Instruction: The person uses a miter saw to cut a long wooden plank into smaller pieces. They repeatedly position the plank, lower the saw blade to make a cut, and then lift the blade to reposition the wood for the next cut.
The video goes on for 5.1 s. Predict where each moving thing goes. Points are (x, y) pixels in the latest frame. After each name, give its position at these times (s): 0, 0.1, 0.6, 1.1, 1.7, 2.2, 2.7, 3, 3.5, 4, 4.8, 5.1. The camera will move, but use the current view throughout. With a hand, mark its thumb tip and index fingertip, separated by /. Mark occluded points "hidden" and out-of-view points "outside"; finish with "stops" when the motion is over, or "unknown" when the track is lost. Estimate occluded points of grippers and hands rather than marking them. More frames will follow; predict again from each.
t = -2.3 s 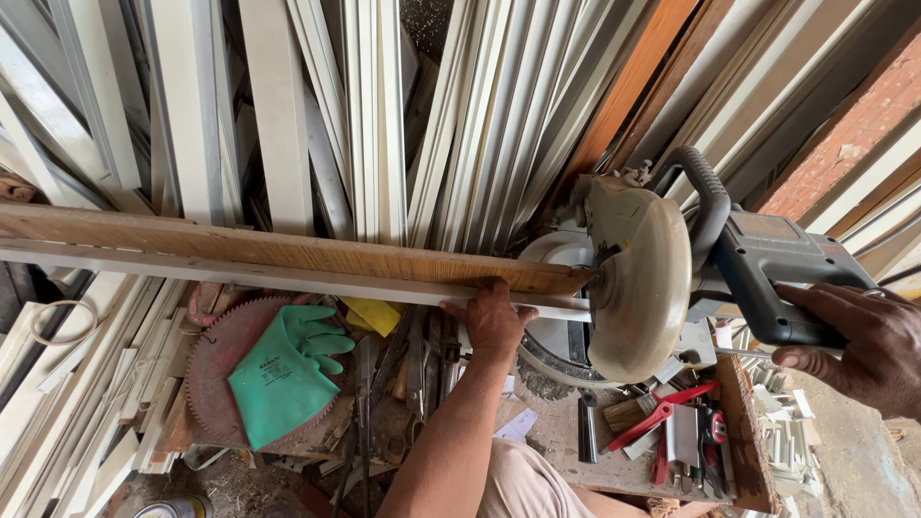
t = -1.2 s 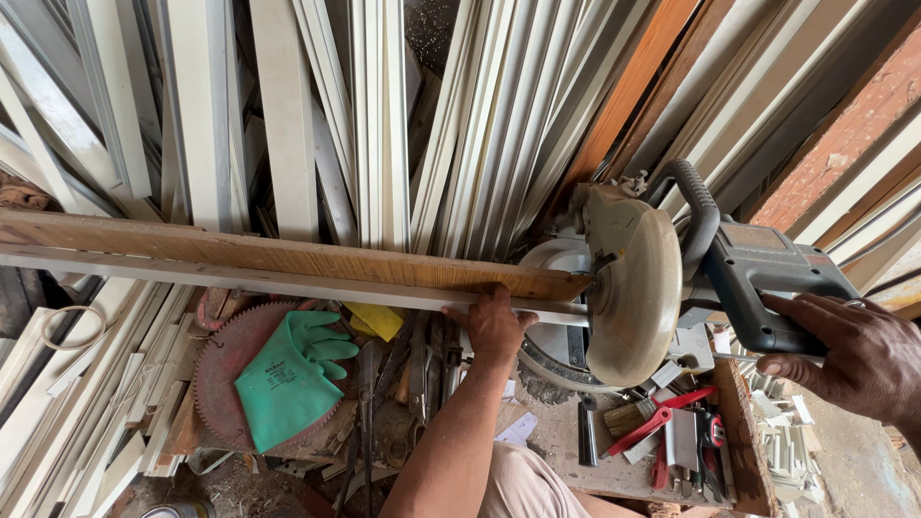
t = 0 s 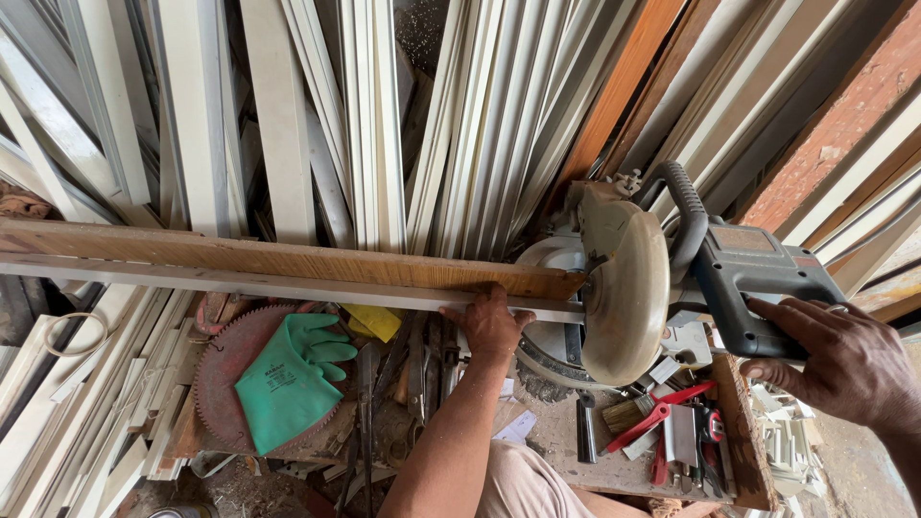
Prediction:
blue-grey miter saw head: (676, 273) (676, 273) (672, 277) (718, 187) (725, 191) stops
long aluminium profile: (295, 286) (295, 287) (295, 289) (313, 292) (330, 292) (340, 297) (330, 299) stops
small aluminium offcut: hidden hidden hidden (594, 310) (592, 312) (628, 339) (573, 412) (570, 409) (585, 408) (584, 405) (602, 417) (605, 420)
small aluminium offcut: (665, 370) (665, 370) (665, 370) (665, 370) (665, 370) (665, 370) (665, 370) (665, 370) (669, 374) (641, 413) (615, 420) (613, 423)
left hand: (535, 319)/(499, 295) (535, 320)/(501, 294) (533, 320)/(501, 294) (529, 321)/(487, 280) (528, 323)/(489, 287) (528, 325)/(492, 289) (566, 390)/(565, 384) (556, 383)/(553, 375) (562, 395)/(563, 377) (571, 396)/(571, 382) (580, 398)/(585, 391) (583, 401)/(589, 393)
right hand: (748, 373)/(757, 305) (747, 375)/(759, 304) (744, 374)/(745, 309) (839, 116)/(894, 42) (604, 310)/(615, 319) (627, 336)/(631, 334) (625, 399)/(616, 386) (716, 402)/(715, 397) (643, 377)/(674, 361) (653, 388)/(631, 399) (604, 440)/(611, 390) (595, 439)/(609, 391)

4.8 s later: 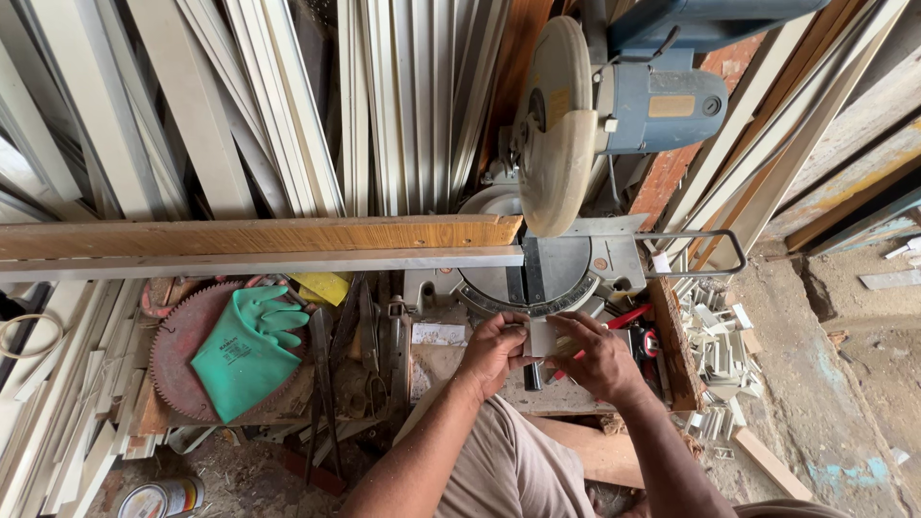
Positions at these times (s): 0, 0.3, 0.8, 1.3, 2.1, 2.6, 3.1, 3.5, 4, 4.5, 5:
long aluminium profile: (262, 263) (262, 263) (262, 263) (262, 263) (262, 263) (262, 263) (262, 263) (262, 263) (239, 247) (273, 246) (282, 244)
small aluminium offcut: (535, 338) (540, 341) (539, 343) (550, 337) (400, 399) (329, 470) (286, 513) hidden hidden hidden hidden
small aluminium offcut: (545, 338) (545, 341) (545, 345) (559, 339) (407, 397) (333, 470) (288, 513) hidden hidden hidden hidden
left hand: (525, 329)/(529, 322) (527, 331)/(534, 323) (526, 331)/(536, 322) (529, 329)/(535, 320) (432, 382)/(434, 374) (306, 508)/(292, 514) (308, 510)/(272, 502) (253, 415)/(236, 413) (338, 238)/(339, 249) (364, 242)/(361, 247) (367, 241)/(358, 246)
right hand: (546, 362)/(549, 315) (539, 363)/(549, 318) (540, 369)/(552, 322) (553, 364)/(565, 321) (473, 418)/(468, 350) (490, 379)/(483, 337) (509, 376)/(506, 340) (521, 316)/(529, 305) (525, 268)/(535, 255) (545, 256)/(552, 248) (545, 252)/(550, 254)

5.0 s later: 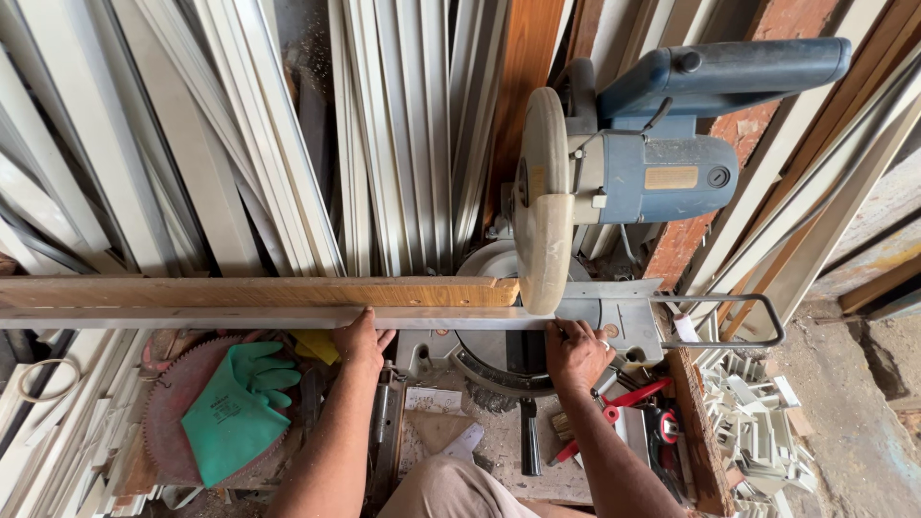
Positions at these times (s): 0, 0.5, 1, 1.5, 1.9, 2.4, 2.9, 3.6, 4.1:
blue-grey miter saw head: (622, 176) (622, 176) (622, 176) (622, 176) (622, 176) (620, 175) (634, 209) (615, 252) (617, 257)
long aluminium profile: (279, 319) (283, 320) (260, 325) (263, 329) (280, 328) (234, 324) (210, 326) (173, 327) (171, 328)
left hand: (369, 307)/(362, 311) (367, 308)/(360, 309) (460, 332)/(404, 308) (480, 326)/(382, 315) (479, 324)/(384, 314) (478, 323)/(383, 313) (478, 325)/(385, 314) (480, 317)/(391, 310) (480, 318)/(392, 310)
right hand: (550, 323)/(557, 323) (549, 325)/(556, 326) (548, 328)/(555, 327) (569, 323)/(571, 316) (740, 225)/(749, 226) (628, 83)/(650, 89) (708, 156)/(719, 153) (677, 341)/(693, 268) (674, 345)/(692, 277)

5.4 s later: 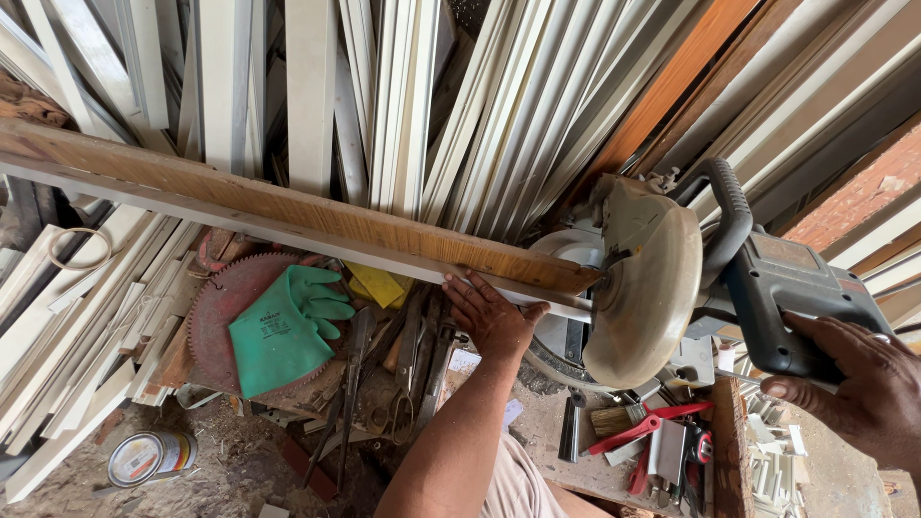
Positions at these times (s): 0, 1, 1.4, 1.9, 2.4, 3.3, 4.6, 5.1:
blue-grey miter saw head: (705, 279) (701, 281) (700, 281) (696, 283) (697, 283) (753, 218) (770, 210) (775, 211)
long aluminium profile: (299, 239) (297, 237) (295, 236) (294, 237) (299, 236) (333, 251) (367, 255) (367, 257)
left hand: (548, 306)/(464, 272) (548, 306)/(463, 272) (549, 307)/(465, 271) (548, 307)/(464, 272) (548, 305)/(464, 270) (433, 254)/(413, 267) (468, 276)/(457, 282) (466, 277)/(457, 283)
right hand: (757, 388)/(790, 327) (750, 394)/(784, 332) (749, 399)/(782, 333) (743, 400)/(777, 331) (745, 390)/(770, 326) (875, 165)/(875, 159) (856, 148)/(875, 129) (856, 143)/(872, 129)

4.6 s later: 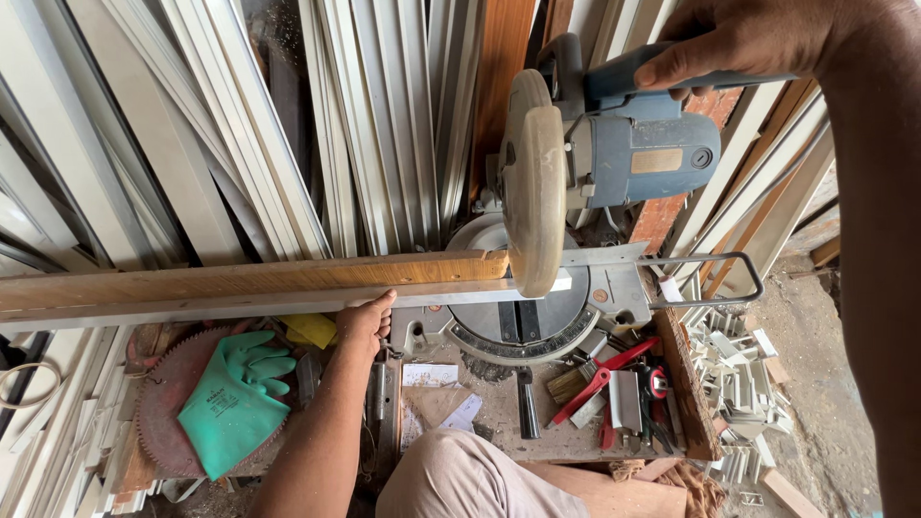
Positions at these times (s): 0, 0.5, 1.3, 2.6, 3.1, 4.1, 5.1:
blue-grey miter saw head: (604, 161) (605, 162) (602, 160) (601, 165) (605, 164) (590, 207) (585, 227)
long aluminium profile: (288, 304) (288, 305) (283, 306) (276, 306) (254, 306) (223, 301) (199, 301)
left hand: (395, 292)/(387, 301) (394, 294)/(387, 302) (396, 295)/(389, 308) (391, 292)/(387, 304) (461, 303)/(428, 303) (443, 292)/(438, 285) (441, 298)/(442, 299)
right hand: (642, 87)/(664, 62) (637, 84)/(657, 63) (641, 88)/(670, 62) (645, 87)/(674, 82) (652, 92)/(680, 83) (676, 231)/(684, 186) (668, 296)/(680, 236)

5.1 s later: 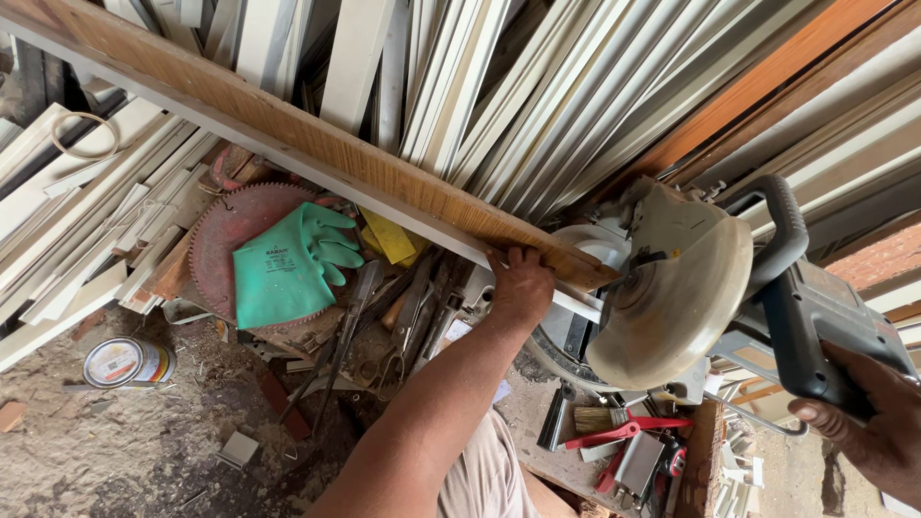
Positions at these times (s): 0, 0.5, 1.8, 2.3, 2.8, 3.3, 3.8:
right hand: (796, 404)/(825, 352) (782, 402)/(813, 355) (768, 406)/(806, 358) (763, 408)/(800, 361) (757, 414)/(797, 361) (750, 416)/(796, 359) (740, 412)/(784, 358)

